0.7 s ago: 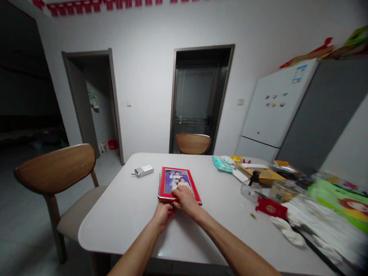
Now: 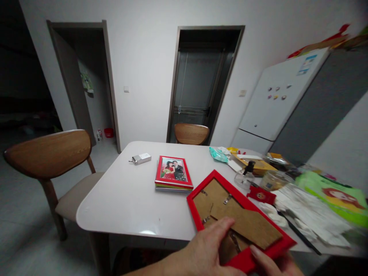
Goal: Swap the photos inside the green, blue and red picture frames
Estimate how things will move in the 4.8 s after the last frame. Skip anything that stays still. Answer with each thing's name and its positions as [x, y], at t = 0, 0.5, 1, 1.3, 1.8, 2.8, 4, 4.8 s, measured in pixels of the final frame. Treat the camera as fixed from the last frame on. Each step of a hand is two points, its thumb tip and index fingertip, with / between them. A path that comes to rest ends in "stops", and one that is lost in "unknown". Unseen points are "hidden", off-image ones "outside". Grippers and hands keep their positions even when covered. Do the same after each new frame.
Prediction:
red picture frame: [237, 222] [187, 225] [179, 216] [178, 217] [176, 215] [178, 217] [179, 218] [184, 218]
brown frame backing board: [236, 220] [187, 223] [179, 214] [178, 214] [173, 212] [173, 215] [145, 205] [126, 211]
left hand: outside/[232, 218] [189, 275]/[196, 236] [168, 244]/[165, 210] [160, 227]/[159, 204] [159, 225]/[158, 205] [158, 225]/[157, 205] [134, 202]/[135, 203] [190, 244]/[186, 209]
right hand: [250, 248]/[251, 228] [198, 252]/[192, 239] [194, 224]/[194, 227] [191, 206]/[189, 207] [164, 208]/[163, 210] [184, 232]/[175, 222] [185, 207]/[184, 197] [197, 200]/[201, 187]

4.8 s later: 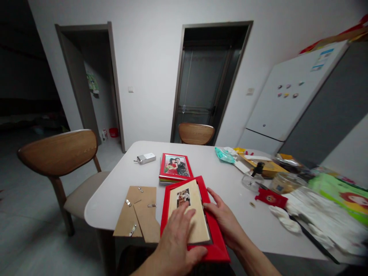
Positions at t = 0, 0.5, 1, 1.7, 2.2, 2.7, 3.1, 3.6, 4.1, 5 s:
brown frame backing board: [139, 212] [139, 212] [139, 212] [139, 212] [139, 212] [139, 212] [139, 212] [139, 212] [145, 207] [196, 217]
purple wedding photo with cream card: [189, 212] [161, 205] [165, 213] [163, 208] [186, 211] [193, 214] [191, 216] [191, 218] [192, 217] hidden
left hand: [196, 246]/[193, 210] [150, 216]/[146, 196] [146, 228]/[146, 212] [156, 232]/[168, 210] [175, 216]/[170, 202] [183, 256]/[181, 219] [182, 264]/[180, 224] [168, 259]/[171, 223] [134, 230]/[140, 217] [189, 247]/[197, 234]
right hand: [203, 201]/[207, 188] [208, 208]/[207, 197] [210, 210]/[209, 203] [171, 200]/[169, 190] [197, 202]/[194, 194] [200, 200]/[193, 192] [198, 202]/[200, 202] [197, 206]/[198, 203] [157, 214]/[155, 205] [207, 237]/[202, 221]

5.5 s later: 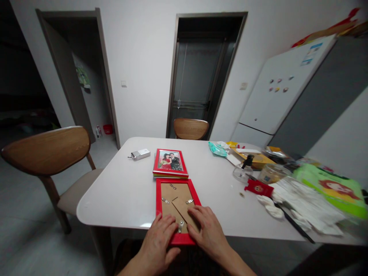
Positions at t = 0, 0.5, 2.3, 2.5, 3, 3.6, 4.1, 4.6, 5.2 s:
crumpled white tissue: [271, 207] [271, 207] hidden [258, 193] [266, 199] stops
left hand: [176, 251]/[179, 226] [173, 243]/[178, 226] [174, 243]/[177, 226] [174, 243]/[177, 226] [172, 245]/[176, 233] [170, 245]/[170, 233] [171, 248]/[171, 235] stops
right hand: [192, 223]/[188, 210] [240, 198]/[240, 189] [302, 264]/[266, 249] [259, 193]/[259, 196] [205, 208]/[199, 203] [193, 202]/[190, 204] [181, 235]/[175, 234] [168, 204]/[165, 205] [170, 190]/[168, 191]

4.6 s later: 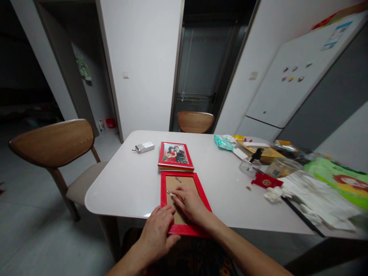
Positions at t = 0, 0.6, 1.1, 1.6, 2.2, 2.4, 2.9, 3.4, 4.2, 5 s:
red picture frame: [185, 202] [184, 203] [184, 202] [186, 198] [231, 193] [240, 194] [229, 186] [226, 186] [228, 189] [228, 189]
purple wedding photo with cream card: hidden hidden hidden hidden [236, 190] [241, 192] [228, 185] [225, 185] [228, 188] [228, 188]
red picture frame: [175, 156] [175, 156] [175, 156] [175, 156] [175, 156] [175, 156] [175, 156] [175, 156] [189, 161] [181, 206]
couple photo with white backing sheet: [175, 154] [175, 154] [175, 154] [175, 154] [175, 154] [175, 154] [175, 154] [175, 154] [187, 161] hidden
left hand: [177, 239]/[177, 223] [178, 239]/[177, 223] [175, 236]/[177, 212] [179, 227]/[188, 218] [255, 241]/[231, 208] [244, 212]/[223, 180] [229, 201]/[215, 184] [202, 186]/[198, 172] [182, 182]/[181, 172] [164, 200]/[161, 182]
right hand: [175, 196]/[171, 196] [176, 182]/[174, 183] [179, 174]/[178, 175] [215, 184]/[210, 182] [236, 210]/[231, 200] [253, 204]/[249, 193] [249, 188]/[245, 184] [237, 180]/[236, 178] [204, 165]/[200, 158] [157, 227]/[152, 213]

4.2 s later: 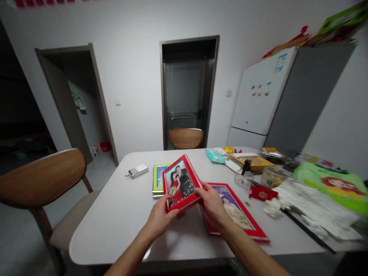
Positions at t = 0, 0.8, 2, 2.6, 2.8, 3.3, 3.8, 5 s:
red picture frame: [182, 184] [179, 239] [176, 236] stops
brown frame backing board: hidden [179, 239] [173, 235] stops
left hand: [177, 209]/[175, 198] [158, 236]/[154, 212] [155, 240]/[151, 216] stops
right hand: [195, 188]/[191, 181] [154, 274]/[146, 255] [187, 220]/[186, 222] [180, 263]/[171, 257] [177, 261]/[171, 260] [159, 229]/[158, 229] [157, 223]/[157, 225] [177, 239]/[175, 229]

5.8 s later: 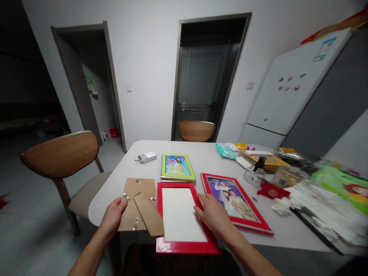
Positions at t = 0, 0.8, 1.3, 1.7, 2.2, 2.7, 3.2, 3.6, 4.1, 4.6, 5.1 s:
brown frame backing board: [141, 205] [132, 208] [132, 208] [132, 208] [132, 208] [132, 208] [132, 208] [132, 208] [132, 208] [137, 204] [180, 214]
couple photo with white backing sheet: [182, 214] [187, 205] [159, 201] [161, 210] [163, 210] [162, 198] [190, 213] [187, 211] [187, 214] [188, 212] hidden
left hand: [131, 200]/[131, 204] [199, 237]/[192, 202] [149, 210]/[143, 192] [141, 225]/[137, 206] [158, 240]/[162, 211] [157, 207]/[158, 197] [168, 229]/[169, 209] [179, 250]/[177, 223] [165, 250]/[166, 218] [131, 225]/[135, 213] [183, 240]/[184, 223]
right hand: [197, 207]/[197, 199] [201, 192]/[203, 179] [205, 201]/[203, 190] [200, 205]/[201, 205] [172, 205]/[168, 198] [177, 195]/[177, 188] [199, 199]/[191, 191] [193, 195]/[188, 190] [193, 199]/[195, 189] [140, 225]/[143, 206] [201, 232]/[193, 219]

